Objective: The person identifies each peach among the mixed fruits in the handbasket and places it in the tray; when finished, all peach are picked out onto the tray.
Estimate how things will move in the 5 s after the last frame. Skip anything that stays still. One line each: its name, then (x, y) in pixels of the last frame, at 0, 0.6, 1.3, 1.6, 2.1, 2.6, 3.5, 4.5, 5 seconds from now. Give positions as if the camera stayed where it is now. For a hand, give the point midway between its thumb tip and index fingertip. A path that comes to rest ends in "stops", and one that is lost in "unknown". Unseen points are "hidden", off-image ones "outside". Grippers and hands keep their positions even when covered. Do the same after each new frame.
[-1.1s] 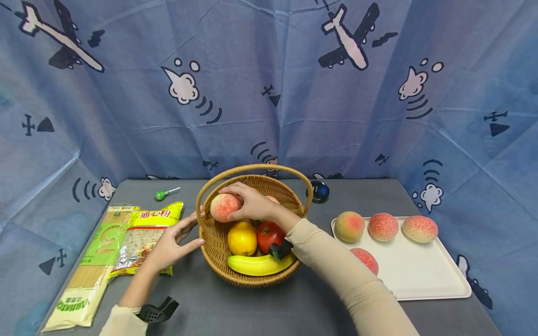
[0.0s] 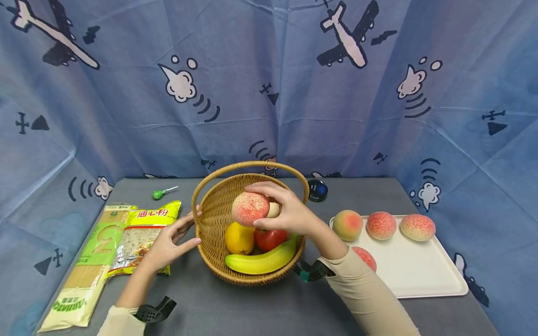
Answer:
red speckled peach: (250, 209) (315, 223) (395, 245) (399, 259) (396, 263) stops
right hand: (260, 206) (327, 221) (402, 240) (408, 251) (405, 256) (406, 256) (377, 234) (270, 190) (262, 190)

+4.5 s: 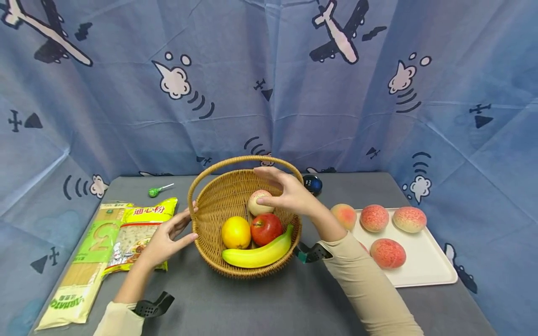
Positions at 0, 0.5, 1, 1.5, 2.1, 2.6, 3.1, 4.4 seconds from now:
pale cream and pink peach: (261, 203) (261, 203) (260, 203) (256, 204) (252, 204) (242, 199) (247, 197) (398, 229)
right hand: (266, 185) (258, 186) (260, 193) (257, 197) (257, 199) (250, 195) (256, 194) (411, 228)

